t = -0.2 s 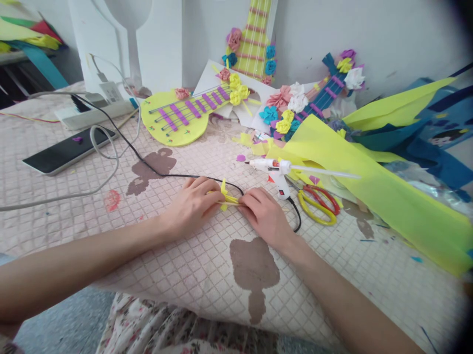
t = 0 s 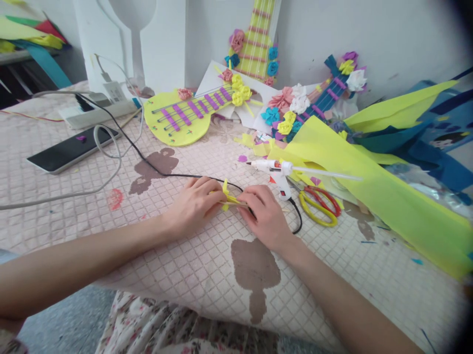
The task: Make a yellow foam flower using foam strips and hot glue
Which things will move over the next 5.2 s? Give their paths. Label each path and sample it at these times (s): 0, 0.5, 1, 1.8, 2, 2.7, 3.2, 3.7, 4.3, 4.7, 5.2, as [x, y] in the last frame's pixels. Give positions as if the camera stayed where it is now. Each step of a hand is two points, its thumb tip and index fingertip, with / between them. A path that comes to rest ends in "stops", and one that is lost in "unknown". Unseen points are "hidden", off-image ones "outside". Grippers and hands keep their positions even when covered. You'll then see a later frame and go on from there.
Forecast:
thin wooden stick: [241, 206] [275, 210] [273, 210] [272, 209] [272, 209] [269, 202] [268, 202] [268, 202] [269, 210] [269, 206] [269, 204]
left hand: [221, 203]/[227, 204] [221, 202]/[223, 204] [221, 203]/[223, 203] [221, 205]/[224, 204] [221, 205]/[223, 204] [221, 205]/[219, 205] [222, 205]/[219, 207] [221, 204]/[218, 207] [221, 206]/[218, 208] stops
right hand: [240, 206]/[234, 203] [231, 207]/[227, 206] [228, 209]/[222, 211] [232, 206]/[226, 209] [232, 206]/[226, 209] [233, 207]/[229, 208] [233, 209]/[228, 210] [232, 208]/[227, 208] [230, 210]/[226, 209] stops

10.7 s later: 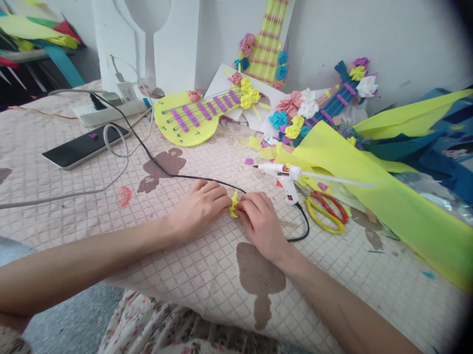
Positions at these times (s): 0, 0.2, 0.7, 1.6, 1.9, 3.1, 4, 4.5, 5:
thin wooden stick: [283, 223] [284, 225] [283, 223] [281, 223] [281, 221] [265, 217] [332, 216] [310, 197] [296, 191]
right hand: [238, 210]/[236, 212] [239, 211]/[238, 213] [238, 212]/[236, 213] [236, 211]/[233, 214] [236, 212]/[235, 214] [272, 219]/[273, 225] [328, 220]/[336, 227] [315, 199]/[317, 201] [277, 189]/[279, 183]

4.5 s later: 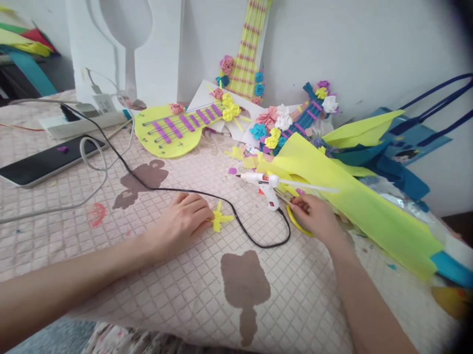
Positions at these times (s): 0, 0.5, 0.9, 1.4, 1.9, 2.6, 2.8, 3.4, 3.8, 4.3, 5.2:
thin wooden stick: [288, 204] [275, 199] [263, 195] stops
white hot glue gun: [265, 183] [265, 186] [272, 212] [261, 218] [258, 219] [257, 218] [256, 217] [259, 218] [266, 214] [276, 193] [274, 193]
right hand: [294, 205]/[296, 207] [259, 197]/[261, 191] [268, 231]/[268, 229] [261, 236]/[266, 239] [258, 235]/[265, 236] [258, 235]/[264, 234] [257, 233]/[266, 235] [259, 236]/[268, 236] [266, 234]/[266, 233] [270, 207]/[273, 203] [258, 229]/[257, 227]

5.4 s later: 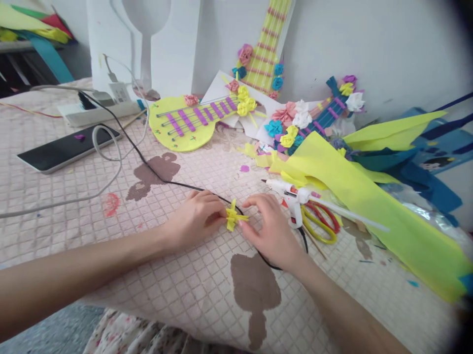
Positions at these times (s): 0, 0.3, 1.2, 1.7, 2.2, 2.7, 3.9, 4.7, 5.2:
thin wooden stick: [316, 246] [316, 246] [316, 246] [316, 246] [316, 246] [316, 246] [316, 246] [316, 246] [335, 253]
left hand: [225, 219]/[225, 222] [225, 219]/[226, 222] [225, 216]/[229, 212] [225, 219]/[230, 212] [226, 220]/[230, 215] [224, 217]/[228, 215] [223, 219]/[229, 218] [218, 211]/[227, 212] [218, 212]/[227, 212]
right hand: [245, 221]/[243, 210] [238, 221]/[235, 210] [239, 221]/[235, 211] [255, 218]/[251, 218] [251, 224]/[247, 221] [243, 231]/[232, 226] [251, 228]/[240, 221] [312, 226]/[311, 224] [304, 225]/[304, 227]

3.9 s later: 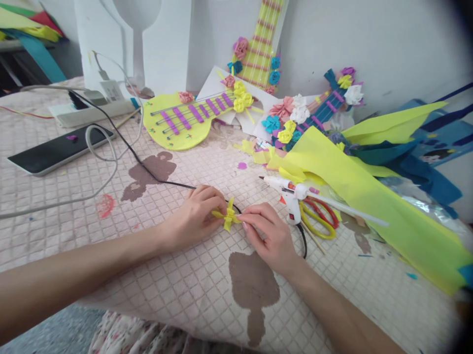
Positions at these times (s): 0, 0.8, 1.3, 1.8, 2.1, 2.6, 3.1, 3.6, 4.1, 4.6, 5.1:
thin wooden stick: [314, 241] [314, 241] [333, 248] [353, 257] [312, 253] [240, 230] [250, 220] [254, 227] [248, 231] [231, 248] [237, 237]
right hand: [248, 226]/[236, 219] [310, 222]/[309, 220] [302, 221]/[303, 223] [345, 249]/[346, 249] [315, 261]/[315, 266] [258, 232]/[242, 230] [252, 226]/[244, 215] [249, 228]/[239, 223] [237, 230]/[235, 232] [233, 240]/[227, 241] [239, 232]/[232, 232]

